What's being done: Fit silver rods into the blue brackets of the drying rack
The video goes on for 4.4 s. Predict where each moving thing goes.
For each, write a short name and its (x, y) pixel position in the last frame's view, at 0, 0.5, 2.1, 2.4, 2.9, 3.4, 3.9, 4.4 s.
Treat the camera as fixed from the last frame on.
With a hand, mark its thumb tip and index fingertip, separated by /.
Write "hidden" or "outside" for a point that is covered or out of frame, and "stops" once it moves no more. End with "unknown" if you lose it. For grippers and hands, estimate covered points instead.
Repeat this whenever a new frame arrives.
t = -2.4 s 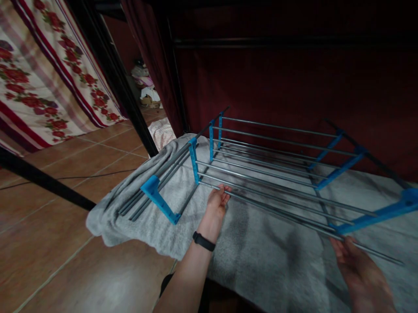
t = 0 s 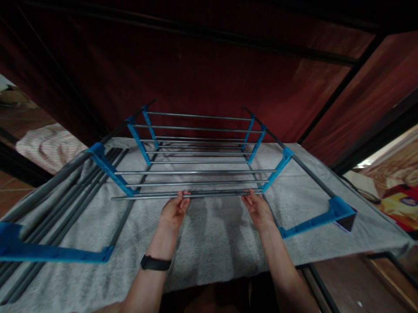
silver metal rod: (193, 195) (189, 196) (190, 194) (197, 187) (168, 164) (208, 177) (207, 192) (215, 198)
left hand: (183, 197)/(181, 194) (179, 195)/(178, 194) (177, 190)/(182, 193) (194, 193)/(199, 190) (182, 187)/(187, 177) (192, 191)/(190, 197) (198, 198)/(192, 204) (205, 205)/(198, 205)

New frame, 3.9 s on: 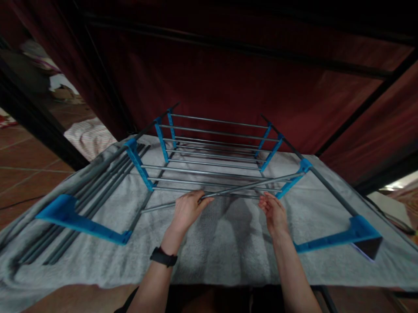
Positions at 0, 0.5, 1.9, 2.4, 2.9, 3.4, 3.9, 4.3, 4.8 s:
silver metal rod: (219, 193) (225, 200) (237, 212) (243, 212) (237, 209) (235, 203) (223, 209) (228, 209) (232, 209)
left hand: (210, 198)/(203, 203) (216, 206)/(209, 205) (223, 218)/(231, 209) (223, 220)/(232, 211) (213, 212)/(216, 212) (193, 203)/(194, 205) (213, 214)/(215, 213) (215, 214)/(214, 213) (203, 212)/(202, 212)

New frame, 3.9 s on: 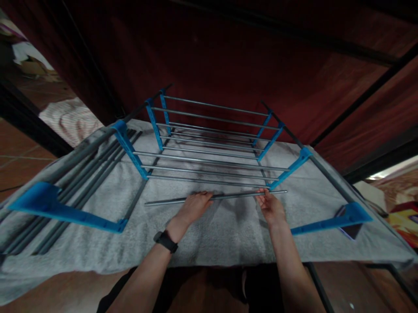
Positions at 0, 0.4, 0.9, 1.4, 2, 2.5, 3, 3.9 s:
silver metal rod: (221, 197) (226, 196) (229, 197) (221, 194) (222, 191) (221, 191) (222, 189) (219, 185)
left hand: (211, 201)/(212, 201) (213, 202)/(212, 201) (200, 200)/(200, 200) (173, 192)/(173, 190) (150, 181)/(151, 179) (148, 184)/(141, 180) (148, 187)/(148, 181) (169, 187)/(167, 181)
right hand: (264, 191)/(267, 191) (269, 194)/(270, 192) (281, 198)/(282, 196) (281, 199)/(282, 196) (283, 195)/(283, 194) (280, 195)/(280, 193) (287, 193)/(286, 190) (281, 184)/(283, 185)

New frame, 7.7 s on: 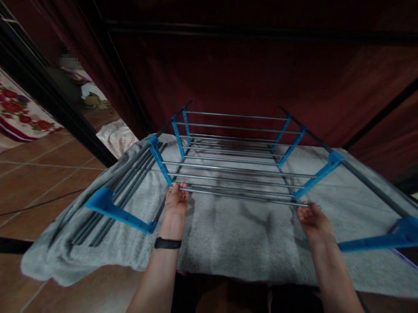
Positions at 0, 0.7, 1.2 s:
left hand: (177, 184)/(177, 185) (187, 185)/(187, 184) (190, 187)/(191, 185)
right hand: (311, 206)/(310, 204) (309, 205)/(308, 204) (295, 200)/(297, 198)

